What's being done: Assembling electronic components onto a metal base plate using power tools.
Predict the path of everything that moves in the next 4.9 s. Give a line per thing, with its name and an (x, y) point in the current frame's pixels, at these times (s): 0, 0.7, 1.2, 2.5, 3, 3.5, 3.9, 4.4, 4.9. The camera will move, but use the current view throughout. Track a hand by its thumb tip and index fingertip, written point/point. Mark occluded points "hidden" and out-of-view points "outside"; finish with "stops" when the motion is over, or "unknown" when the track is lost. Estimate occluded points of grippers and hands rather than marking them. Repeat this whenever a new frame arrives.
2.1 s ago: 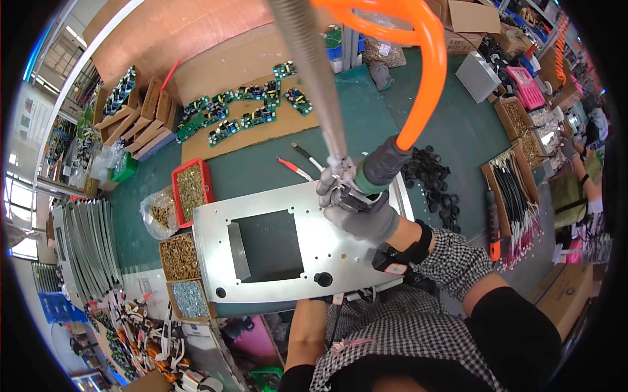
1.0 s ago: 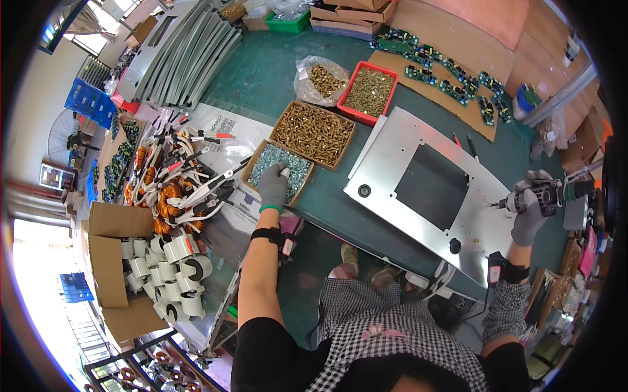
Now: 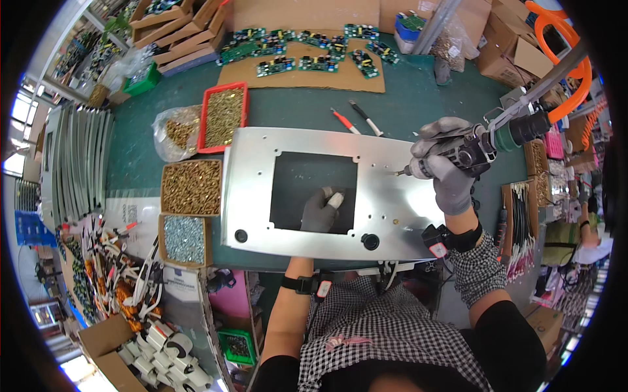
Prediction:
gray pneumatic screwdriver with orange coiled hose: (471, 155) (473, 159) (470, 169) (469, 155) (479, 126) (482, 212) (475, 212) (468, 221) (471, 227)
left hand: (340, 197)/(340, 196) (381, 169)/(388, 159) (366, 158)/(375, 158) (294, 230)/(294, 227) (309, 222)/(302, 218) (351, 227)/(353, 224) (373, 227)/(370, 218) (380, 233)/(380, 224) (386, 233)/(385, 223)
right hand: (429, 160)/(441, 122) (437, 166)/(448, 126) (432, 181)/(447, 144) (447, 160)/(449, 121) (464, 132)/(448, 93) (452, 222)/(457, 182) (424, 224)/(438, 191) (420, 222)/(435, 196) (420, 237)/(436, 208)

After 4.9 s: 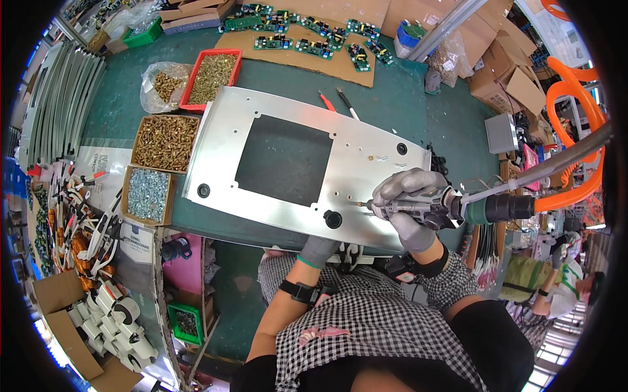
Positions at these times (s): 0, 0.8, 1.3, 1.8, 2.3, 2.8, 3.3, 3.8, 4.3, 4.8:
gray pneumatic screwdriver with orange coiled hose: (442, 209) (429, 199) (450, 136) (446, 138) (442, 127) (449, 132) (450, 144) (446, 155) (452, 150) (478, 172)
white cylindrical capacitor with bracket: (108, 298) (108, 298) (108, 298) (108, 298) (109, 298) (126, 281) (249, 178) (352, 171) (366, 165) (357, 161)
left hand: (351, 220)/(351, 210) (346, 241)/(354, 231) (362, 229)/(370, 235) (187, 247)/(191, 233) (138, 304)/(113, 312) (113, 287)/(126, 268) (226, 166)/(240, 144) (332, 179)/(317, 146) (352, 191)/(369, 137) (169, 98)/(171, 93)
right hand: (388, 215)/(407, 184) (383, 204)/(403, 171) (413, 145)/(431, 113) (435, 138)/(438, 117) (429, 122)/(432, 103) (434, 127)/(442, 110) (416, 148)/(430, 122) (409, 156)/(425, 126) (419, 155)/(432, 124) (473, 173)/(479, 115)

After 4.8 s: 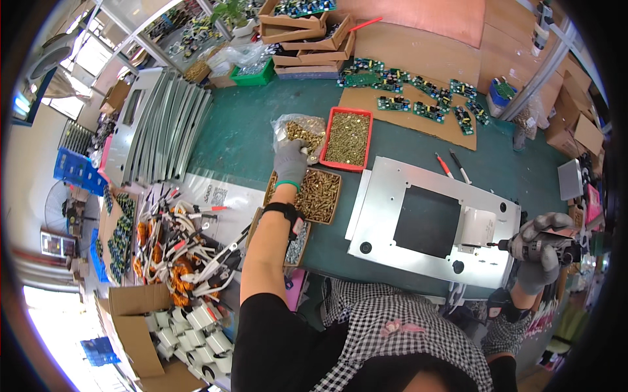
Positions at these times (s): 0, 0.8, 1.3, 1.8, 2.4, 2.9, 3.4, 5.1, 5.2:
gray pneumatic screwdriver with orange coiled hose: (549, 251) (535, 233) (522, 229) (517, 220) (516, 225) (510, 219) (510, 231) (570, 222) (564, 212)
left hand: (306, 149)/(306, 144) (292, 132)/(294, 131) (304, 148)/(302, 147) (305, 150)/(301, 150) (277, 139)/(275, 137) (282, 132)/(279, 127) (297, 137)/(295, 130) (473, 205)/(476, 215) (463, 201)/(466, 210)
right hand: (547, 252)/(556, 214) (523, 235)/(532, 203) (513, 226)/(521, 198) (507, 220)/(513, 192) (504, 223)/(510, 198) (499, 219)/(504, 194) (502, 231)/(509, 205) (552, 228)/(561, 194) (546, 212)/(553, 185)

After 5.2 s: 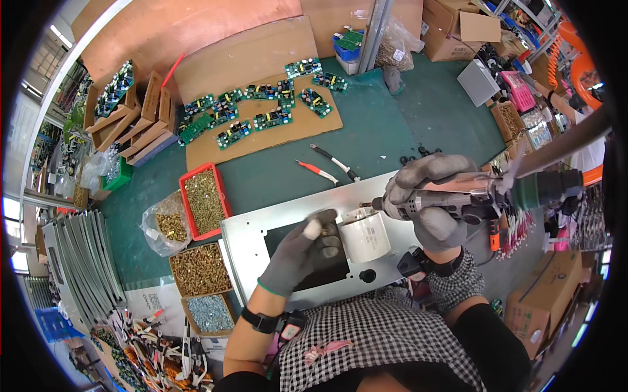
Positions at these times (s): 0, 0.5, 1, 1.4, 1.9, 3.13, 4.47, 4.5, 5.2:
gray pneumatic screwdriver with orange coiled hose: (466, 198) (428, 169) (403, 184) (421, 242) (432, 343) (428, 350) (448, 338) (458, 354) (498, 208)
left hand: (322, 223)/(340, 219) (361, 268)/(351, 217) (358, 265)/(348, 217) (303, 242)/(307, 224) (313, 262)/(339, 261) (322, 247)/(318, 233) (357, 252)/(343, 212) (358, 252)/(342, 211) (242, 148)/(238, 142)
right hand: (427, 217)/(432, 161) (398, 203)/(404, 165) (376, 212)/(378, 180) (393, 223)/(401, 168) (406, 324)/(413, 274) (383, 276)/(391, 252) (392, 268)/(398, 241) (402, 265)/(412, 235) (457, 186)/(462, 158)

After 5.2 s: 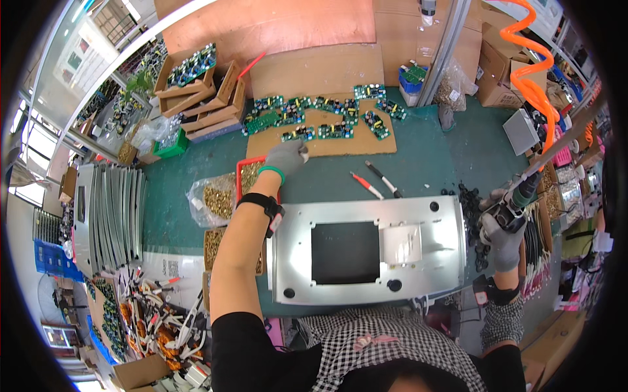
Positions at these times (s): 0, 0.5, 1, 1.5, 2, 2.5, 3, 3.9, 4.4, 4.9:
gray pneumatic screwdriver with orange coiled hose: (510, 208) (463, 114) (435, 180) stops
green circuit board: (297, 134) (301, 142) (440, 256) (424, 257) (440, 250) (434, 244) stops
orange and black electric screwdriver: (512, 274) (512, 274) (512, 274) (516, 269) (490, 268) (516, 267) (522, 287) (527, 354) (505, 341) (509, 348)
left hand: (306, 155)/(303, 148) (298, 155)/(297, 136) (427, 240)/(450, 238) (420, 253)/(438, 251) (446, 258)/(452, 224) (414, 281)/(419, 249) (475, 300)/(479, 269) (270, 194)/(269, 183) (246, 181)/(253, 176) (238, 182)/(247, 177)
right hand: (486, 218)/(494, 194) (440, 166)/(447, 144) (480, 210)/(480, 201) (506, 253)/(511, 246) (502, 272)/(504, 254) (513, 266)/(518, 252) (516, 325)/(535, 252) (528, 365)/(536, 334) (507, 362)/(547, 296) (502, 366)/(546, 312)

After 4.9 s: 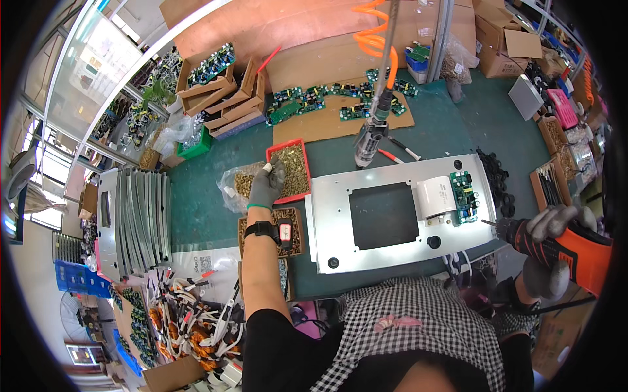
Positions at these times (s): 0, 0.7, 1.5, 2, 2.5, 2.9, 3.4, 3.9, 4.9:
orange and black electric screwdriver: (559, 247) (574, 227) (581, 195) (575, 181) (573, 162) (526, 172) (521, 164) (580, 177) (574, 175)
left hand: (268, 165)/(276, 159) (443, 200)/(451, 214) (460, 186)/(458, 218) (460, 181)/(456, 213) (456, 158)/(457, 159) (425, 146)/(424, 157) (376, 189)/(380, 191) (455, 177)/(454, 191) (461, 198)/(465, 203)
right hand: (559, 269)/(579, 204) (569, 267)/(597, 189) (587, 224)/(596, 155) (580, 220)/(592, 147) (577, 174)/(579, 127) (505, 179)/(507, 149) (502, 173)/(509, 141) (580, 192)/(580, 143) (580, 201)/(583, 143)

